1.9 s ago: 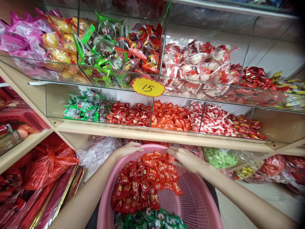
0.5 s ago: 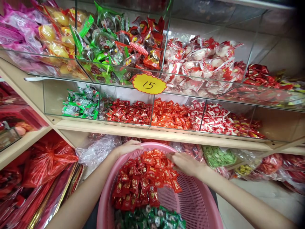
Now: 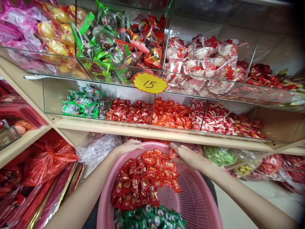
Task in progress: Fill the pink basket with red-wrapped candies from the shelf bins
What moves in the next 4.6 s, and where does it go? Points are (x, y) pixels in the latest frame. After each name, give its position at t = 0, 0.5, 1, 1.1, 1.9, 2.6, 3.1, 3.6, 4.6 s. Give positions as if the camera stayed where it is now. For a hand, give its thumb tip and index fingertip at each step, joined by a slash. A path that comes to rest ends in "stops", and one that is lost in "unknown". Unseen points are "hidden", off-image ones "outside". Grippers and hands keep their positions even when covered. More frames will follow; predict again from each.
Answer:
red-wrapped candy: (173, 153) (166, 151) (170, 150) (168, 155) (168, 158) (169, 157) (167, 172) (162, 175) hidden
right hand: (173, 160)/(169, 151) (166, 157)/(165, 151) (166, 155)/(166, 154) (165, 160)/(165, 158) (166, 159)/(164, 161) (164, 157)/(164, 163) (174, 177)/(170, 177) (169, 179)/(165, 178) (167, 159)/(161, 150)

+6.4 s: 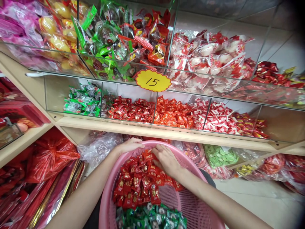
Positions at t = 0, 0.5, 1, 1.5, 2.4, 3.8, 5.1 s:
pink plastic basket: (161, 191) (160, 189) (159, 185) (159, 184) (159, 185) (159, 186) (160, 190)
right hand: (155, 160)/(154, 156) (178, 117)/(180, 117) (177, 120)/(180, 116) (179, 119)/(180, 115) (159, 116)/(165, 114) (152, 112)/(158, 112) (167, 152)/(166, 148)

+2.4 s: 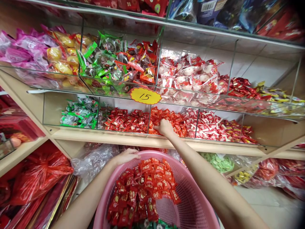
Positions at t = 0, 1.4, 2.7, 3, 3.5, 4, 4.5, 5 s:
pink plastic basket: (156, 198) (155, 200) (157, 204) (157, 202) (157, 201) (157, 203) (157, 204) (157, 205)
red-wrapped candy: hidden hidden (163, 156) (156, 157) (157, 158) (145, 161) (151, 156) hidden
right hand: (154, 126)/(160, 124) (147, 123)/(153, 122) (163, 162)/(161, 158) (159, 163)/(157, 158) (159, 163)/(156, 159) (148, 163)/(145, 157) (150, 160)/(150, 155) (171, 174)/(170, 171)

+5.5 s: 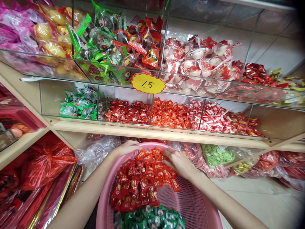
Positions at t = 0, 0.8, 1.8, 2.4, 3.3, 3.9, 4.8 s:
pink plastic basket: (159, 192) (159, 193) (158, 194) (159, 194) (160, 187) (161, 174) (157, 168)
left hand: (142, 148)/(143, 149) (140, 147)/(143, 149) (140, 146)/(143, 148) (140, 146)/(143, 148) (143, 145)/(146, 146) (147, 144)/(148, 144) (146, 145)/(148, 146)
right hand: (164, 160)/(163, 156) (142, 155)/(140, 154) (150, 153)/(149, 151) (153, 151)/(153, 152) (171, 144)/(168, 144) (166, 120)/(163, 119) (155, 120)/(153, 119)

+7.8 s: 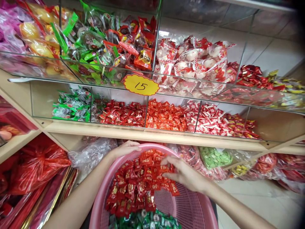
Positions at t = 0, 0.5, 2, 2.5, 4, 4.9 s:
red-wrapped candy: (168, 167) (171, 153) (183, 173) (177, 173) stops
right hand: (166, 173)/(163, 165) (171, 155)/(170, 149) (184, 174)/(182, 178) (184, 173)/(177, 174) (168, 125)/(167, 125) (158, 126)/(158, 120)

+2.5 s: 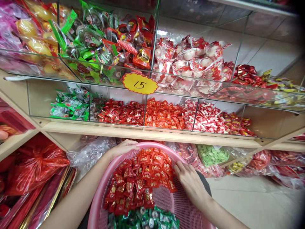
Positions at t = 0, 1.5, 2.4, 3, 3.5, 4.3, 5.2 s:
pink plastic basket: (152, 193) (152, 189) stops
right hand: (182, 170)/(176, 171) (166, 124)/(165, 123) (156, 125)/(157, 119) (155, 126)/(155, 120) (156, 125)/(155, 122) unknown

